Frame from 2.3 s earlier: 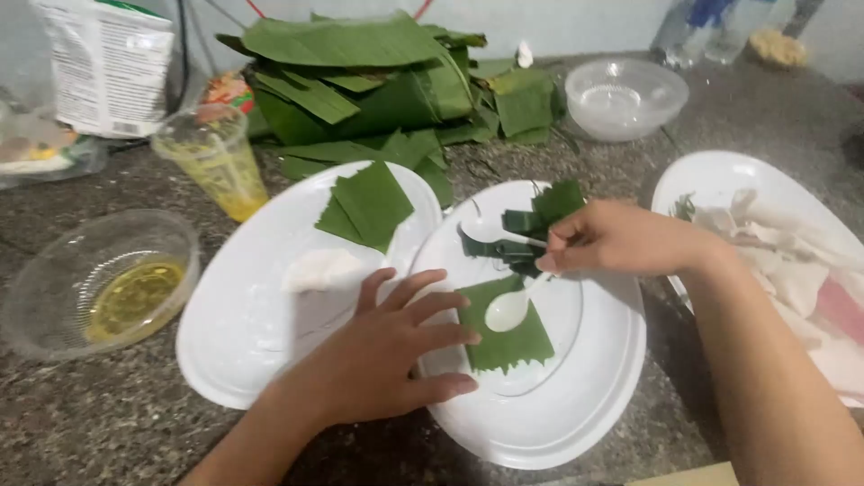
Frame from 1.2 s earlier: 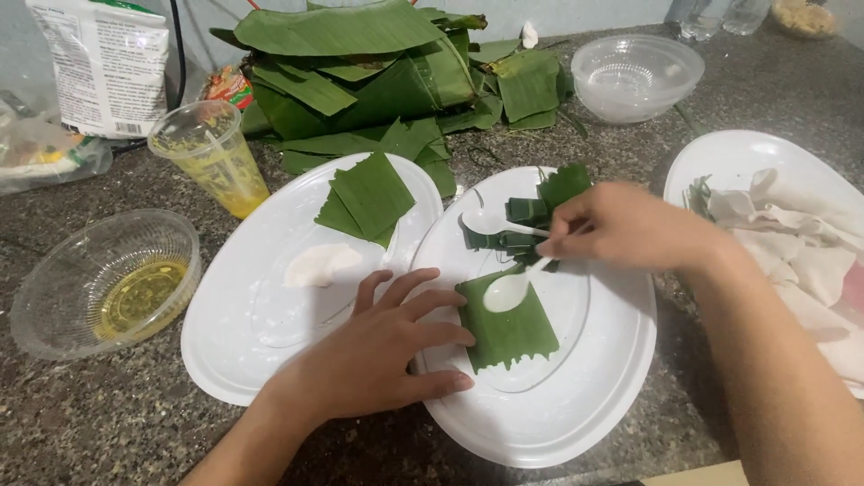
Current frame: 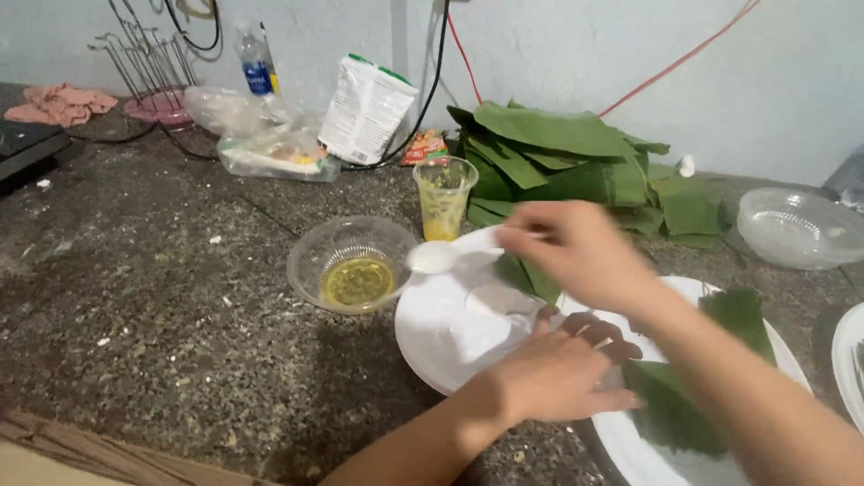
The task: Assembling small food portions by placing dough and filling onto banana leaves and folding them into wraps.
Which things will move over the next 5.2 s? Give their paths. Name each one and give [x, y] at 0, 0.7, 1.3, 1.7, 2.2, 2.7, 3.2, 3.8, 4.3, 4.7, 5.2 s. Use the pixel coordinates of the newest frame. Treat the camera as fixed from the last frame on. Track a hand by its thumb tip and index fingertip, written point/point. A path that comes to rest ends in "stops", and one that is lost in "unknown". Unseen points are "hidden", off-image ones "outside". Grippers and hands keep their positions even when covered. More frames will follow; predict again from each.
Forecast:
white plastic spoon (oily): [448, 252] [382, 279] stops
white plastic spoon: hidden hidden [668, 321] [606, 297] [535, 295] [533, 303] [535, 308] [527, 304] [532, 315] [526, 313] [547, 302]
left hand: [639, 401]/[639, 352] [501, 307]/[500, 293] [489, 309]/[500, 283] [478, 306]/[506, 284] [486, 292]/[496, 294] [499, 314]/[507, 289] [497, 314]/[502, 294] stops
right hand: [496, 234]/[500, 254] [594, 290]/[594, 289] [687, 346]/[695, 333] [630, 313]/[624, 330] [565, 305]/[546, 294] [569, 300]/[548, 302] [571, 309]/[545, 312] [565, 302]/[540, 304] [572, 319]/[545, 323] [553, 317]/[542, 320] [591, 307]/[568, 309]

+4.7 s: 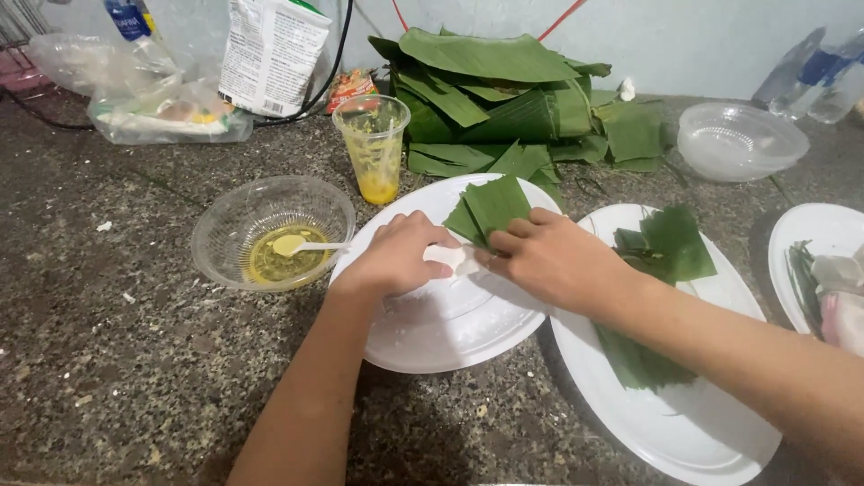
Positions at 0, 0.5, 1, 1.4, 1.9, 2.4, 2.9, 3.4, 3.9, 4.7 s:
white plastic spoon: [475, 263] [498, 248] [490, 239] [484, 256] [488, 268] [505, 258] [496, 287] [495, 265] [494, 245] [487, 259]
left hand: [450, 269]/[452, 246] [449, 268]/[451, 246] [456, 281]/[457, 246] [456, 280]/[456, 246] [453, 275]/[453, 247] [455, 272]/[455, 247] [453, 265]/[456, 245] [443, 261]/[454, 245] [441, 258]/[463, 248] [431, 252]/[442, 250]
right hand: [507, 263]/[497, 267] [545, 247]/[522, 252] [518, 242]/[514, 247] [519, 251]/[498, 251] [532, 264]/[509, 269] [542, 266]/[531, 268] [507, 284]/[506, 282] [502, 269]/[506, 276] [519, 255]/[528, 260] [510, 256]/[526, 267]

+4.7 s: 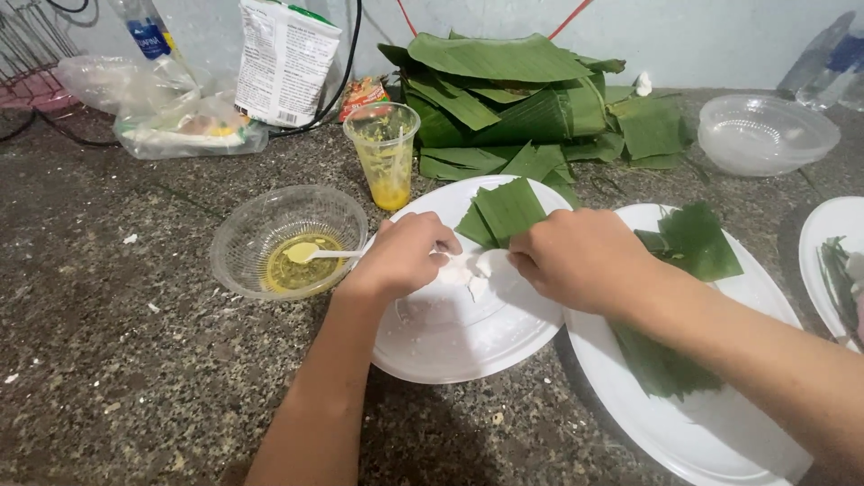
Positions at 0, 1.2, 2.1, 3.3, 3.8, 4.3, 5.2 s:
white plastic spoon: [499, 262] [508, 270] [521, 266] [508, 268] [506, 277] [517, 264] [518, 264]
left hand: [443, 256]/[453, 254] [471, 274]/[484, 271] [457, 286]/[481, 289] [461, 283]/[480, 259] [473, 287]/[483, 267] [478, 284]/[484, 276] [482, 269]/[484, 269]
right hand: [522, 259]/[539, 270] [520, 265]/[529, 272] [526, 260]/[533, 260] [510, 270]/[524, 276] [506, 278]/[521, 279] [524, 256]/[553, 286] [530, 269]/[546, 286]

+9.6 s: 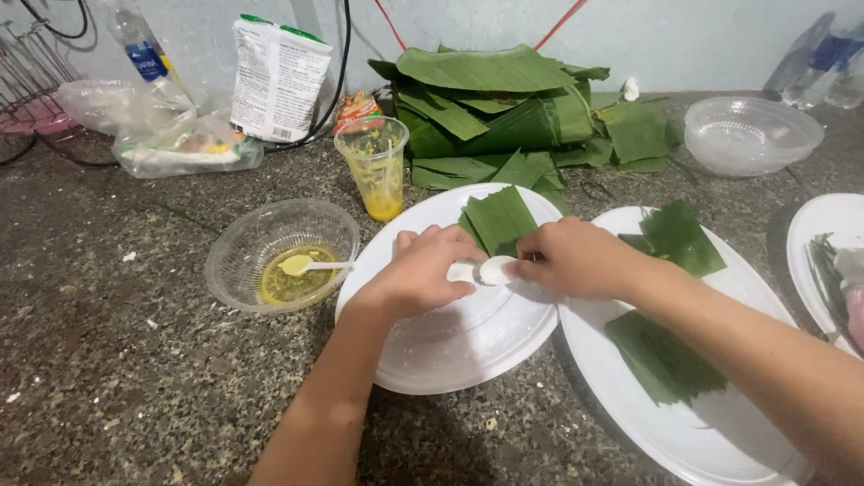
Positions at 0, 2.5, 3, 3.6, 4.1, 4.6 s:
white plastic spoon: [508, 270] [176, 247] hidden hidden [438, 271] [472, 276]
right hand: [516, 269]/[532, 281] [223, 242]/[251, 252] outside [849, 173]/[854, 184] [445, 271]/[464, 283] [479, 280]/[491, 281]

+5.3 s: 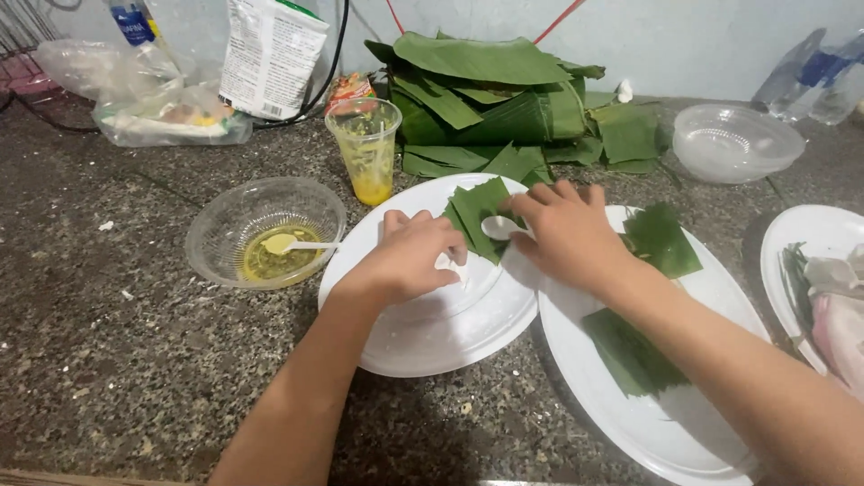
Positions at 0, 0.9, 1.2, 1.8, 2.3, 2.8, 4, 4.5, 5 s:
white plastic spoon: [512, 229] [530, 230] stops
small piece of white dough: [450, 266] [594, 257] [624, 251] [603, 265] [619, 262] stops
left hand: [454, 276]/[460, 262] [596, 261]/[589, 259] [624, 245]/[615, 248] [613, 254]/[597, 261] [635, 278]/[599, 246] [619, 263]/[606, 274] [615, 247]/[620, 264] stops
right hand: [518, 242]/[511, 217] [586, 273]/[595, 279] [630, 263]/[619, 263] [627, 247]/[604, 259] [621, 247]/[612, 251] [623, 252]/[610, 259] stops

